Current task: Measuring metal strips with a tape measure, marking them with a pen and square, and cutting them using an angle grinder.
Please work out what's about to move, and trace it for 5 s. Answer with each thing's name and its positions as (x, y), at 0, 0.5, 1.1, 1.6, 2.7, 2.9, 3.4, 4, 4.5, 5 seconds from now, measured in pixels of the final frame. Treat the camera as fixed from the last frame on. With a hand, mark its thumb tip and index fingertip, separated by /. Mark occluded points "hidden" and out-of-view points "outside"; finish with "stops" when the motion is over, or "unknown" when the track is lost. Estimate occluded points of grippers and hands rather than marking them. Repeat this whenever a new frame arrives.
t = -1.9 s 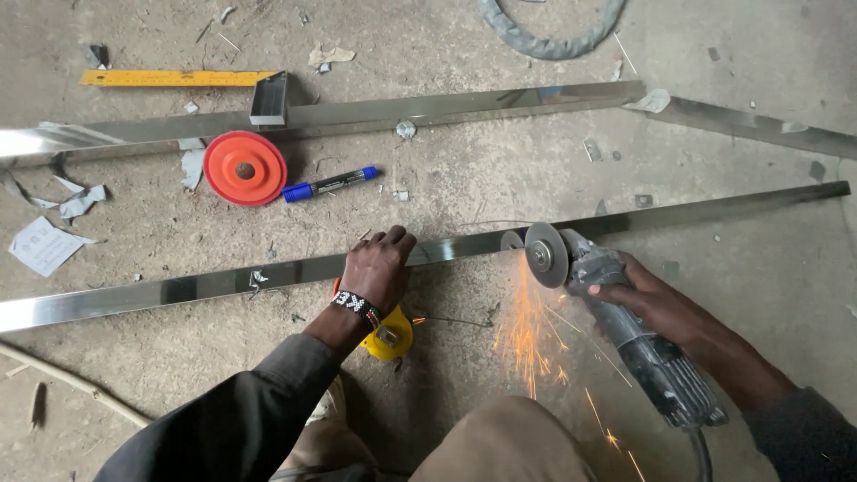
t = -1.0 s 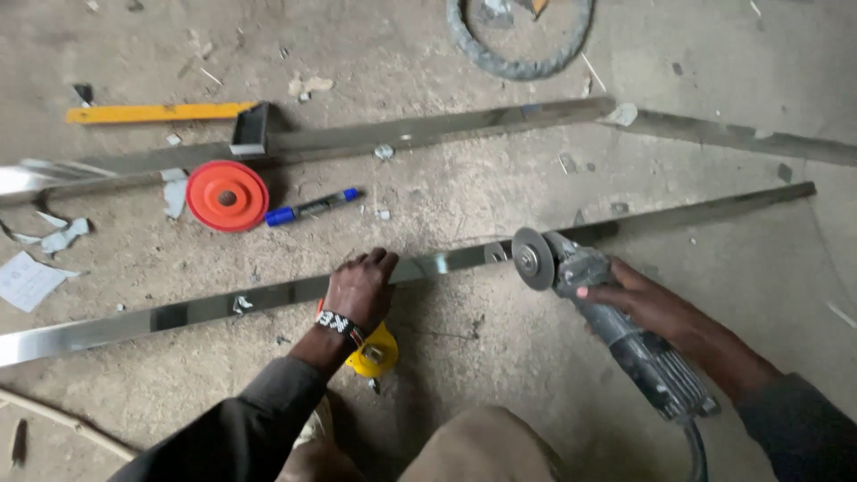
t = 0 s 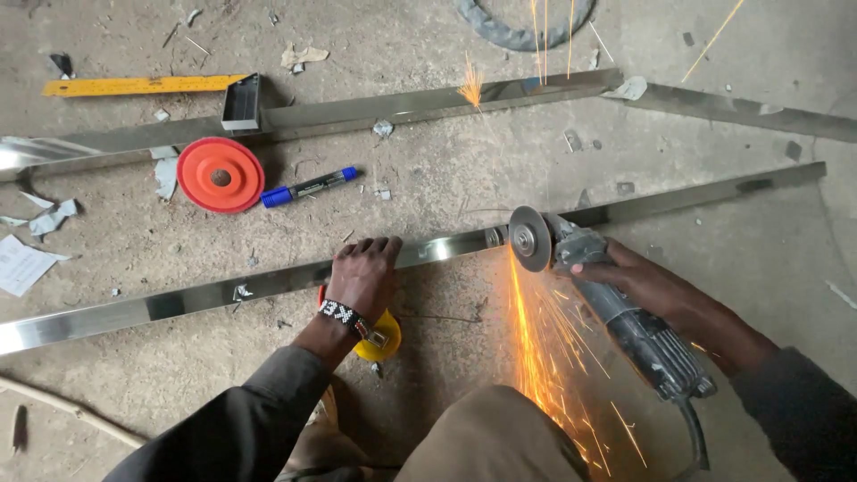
grey angle grinder: (613, 305) (605, 292) (604, 292) (623, 321) (604, 307) (602, 300) (596, 298) (609, 297) (622, 327) (609, 323)
right hand: (573, 270)/(577, 250) (576, 261)/(585, 246) (574, 264)/(578, 237) (586, 292)/(596, 259) (568, 277)/(571, 250) (568, 269)/(576, 249) (565, 271)/(574, 257) (585, 267)/(596, 240) (577, 293)/(589, 255) (557, 289)/(579, 249)

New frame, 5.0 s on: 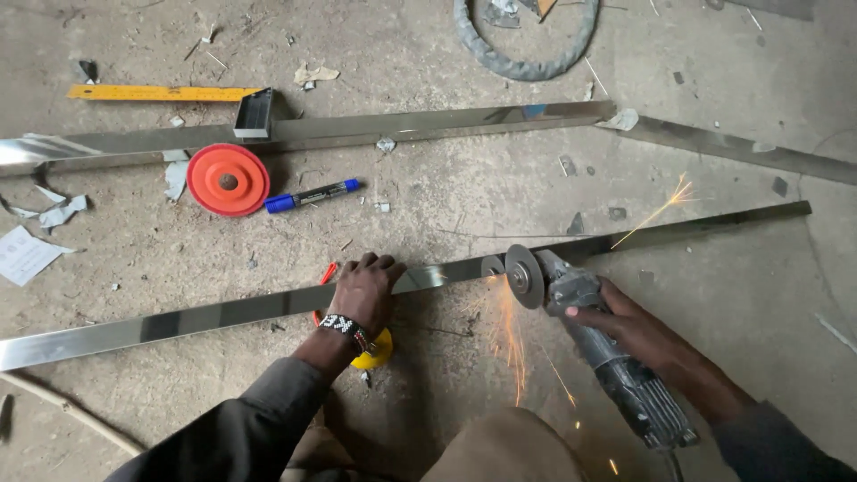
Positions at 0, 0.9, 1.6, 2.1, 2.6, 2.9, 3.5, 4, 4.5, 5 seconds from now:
grey angle grinder: (603, 345) (589, 321) (592, 328) (603, 340) (594, 357) (592, 347) (584, 332) (584, 338) (590, 330) (551, 279)
long shiny metal tube: (404, 280) (399, 281) (401, 279) (402, 287) (405, 286) (403, 288) (403, 287) (400, 287) (399, 289) (434, 280)
left hand: (390, 296)/(399, 271) (387, 294)/(397, 273) (399, 296)/(402, 273) (389, 305)/(397, 278) (397, 305)/(402, 282) (398, 305)/(406, 282) (397, 307)/(403, 281) (396, 305)/(404, 278) (417, 308)/(420, 275) (572, 353)/(552, 308)
right hand: (554, 310)/(576, 273) (558, 289)/(568, 270) (550, 301)/(564, 284) (563, 311)/(586, 279) (561, 324)/(575, 295) (559, 316)/(568, 291) (552, 295)/(560, 272) (559, 308)/(565, 285) (566, 294)/(583, 276) (567, 258)/(536, 251)

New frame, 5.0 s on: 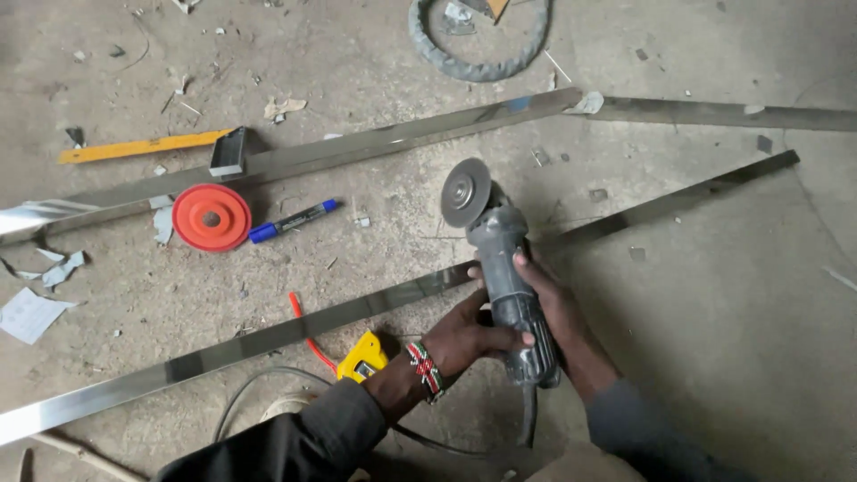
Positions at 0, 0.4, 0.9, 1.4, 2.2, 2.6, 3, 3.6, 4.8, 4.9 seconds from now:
grey angle grinder: (505, 272) (519, 263) (519, 265) (521, 273) (618, 357) (622, 369) (629, 350) (578, 321) stops
long shiny metal tube: (399, 295) (399, 295) (399, 295) (399, 295) (281, 345) (294, 337) (329, 262) (321, 277) (331, 255) (331, 255)
yellow tape measure: (363, 360) (363, 360) (363, 360) (363, 360) (363, 360) (363, 360) (363, 360) (363, 360) (355, 304) (340, 316)
left hand: (532, 341)/(520, 301) (530, 324)/(524, 292) (532, 310)/(512, 289) (537, 326)/(506, 298) (380, 328)/(378, 292) (323, 329)/(323, 325) (413, 233)/(414, 228) (139, 344)/(140, 322) (381, 300)/(369, 295) (364, 302)/(360, 313)
right hand: (518, 250)/(494, 248) (530, 369)/(533, 274) (525, 364)/(520, 271) (534, 347)/(527, 281) (603, 371)/(606, 362) (605, 405)/(630, 380) (576, 431)/(575, 421) (386, 286)/(361, 273) (385, 282)/(385, 270) (431, 240)/(432, 237)

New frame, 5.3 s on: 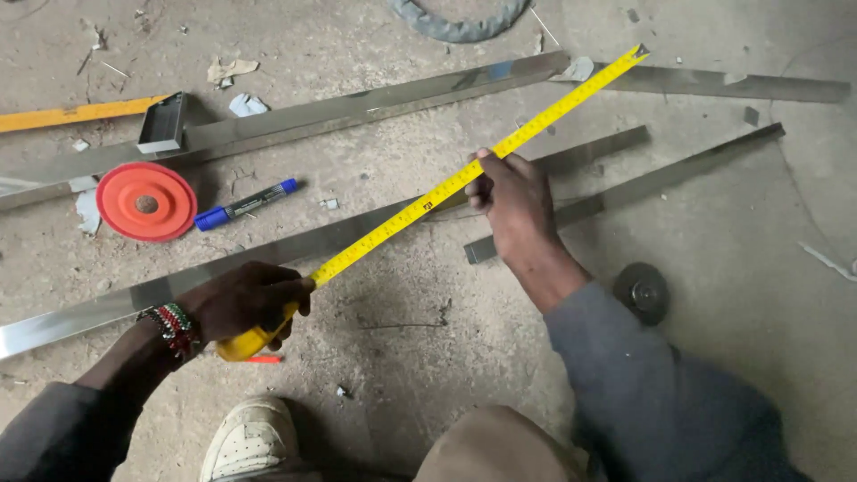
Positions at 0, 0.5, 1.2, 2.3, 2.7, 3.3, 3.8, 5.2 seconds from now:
yellow tape measure: (257, 332) (80, 379) (26, 361) (21, 353) (26, 348) (77, 413) (62, 362) (197, 315)
blue and black marker pen: (248, 204) (248, 204) (248, 204) (222, 196) (244, 187) (159, 209) (230, 261) (285, 194)
blue marker cap: hidden hidden hidden hidden hidden hidden (171, 229) (228, 232)
left hand: (300, 287)/(300, 314) (138, 347)/(144, 362) (118, 310)/(98, 345) (117, 310)/(87, 328) (120, 305)/(100, 332) (149, 339)/(175, 318) (120, 239)/(163, 246) (168, 220)/(209, 238)
right hand: (495, 145)/(486, 151) (561, 161)/(565, 158) (367, 240)/(351, 211) (188, 214)/(191, 209) (216, 199)/(202, 192) (110, 216)/(117, 206) (183, 267)/(195, 271) (223, 208)/(253, 201)

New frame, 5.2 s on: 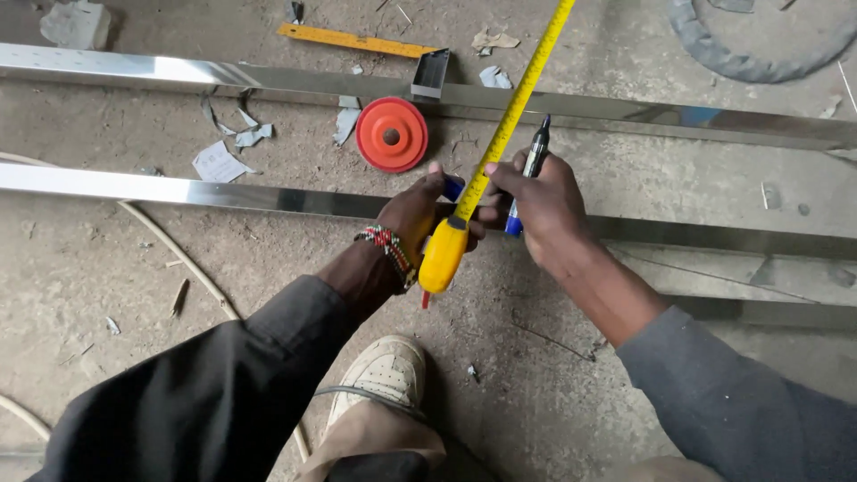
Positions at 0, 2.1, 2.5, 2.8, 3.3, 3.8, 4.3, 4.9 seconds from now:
yellow tape measure: (443, 254) (300, 272) (328, 262) (342, 275) (330, 268) (344, 257) (340, 243) (337, 244)
blue and black marker pen: (529, 174) outside outside outside outside (781, 207) (619, 190) (618, 197)
right hand: (487, 168)/(514, 171) outside outside outside outside (779, 200)/(773, 163) (585, 196)/(580, 196) (591, 207)/(588, 212)

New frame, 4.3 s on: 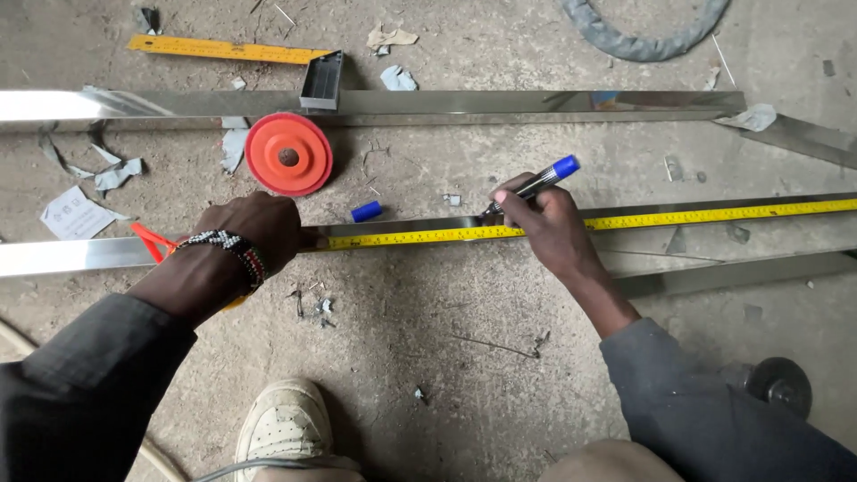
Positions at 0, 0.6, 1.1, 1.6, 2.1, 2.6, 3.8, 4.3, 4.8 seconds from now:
yellow tape measure: (244, 281) (241, 283) (241, 283) (231, 326) (246, 343) (252, 343) (142, 178) stops
blue and black marker pen: (532, 186) (531, 192) (538, 189) (597, 232) (579, 179) (446, 246) (544, 234) (515, 266) (550, 239)
yellow try square with black handle: (250, 54) (250, 54) (250, 54) (250, 54) (250, 54) (250, 54) (415, 173) (459, 193) (459, 191)
left hand: (288, 247)/(279, 252) (282, 247)/(280, 249) (285, 250)/(285, 248) (334, 285)/(341, 287) (344, 266)/(354, 260) (320, 214)/(329, 234) (379, 268)/(391, 240) (420, 279)/(458, 253) (428, 279)/(466, 252)
right hand: (501, 198)/(496, 197) (508, 207)/(506, 211) (512, 198)/(507, 200) (583, 220)/(563, 211) (542, 192)/(536, 191) (449, 229)/(430, 218) (517, 227)/(522, 212) (497, 259)/(497, 233) (525, 237)/(536, 224)

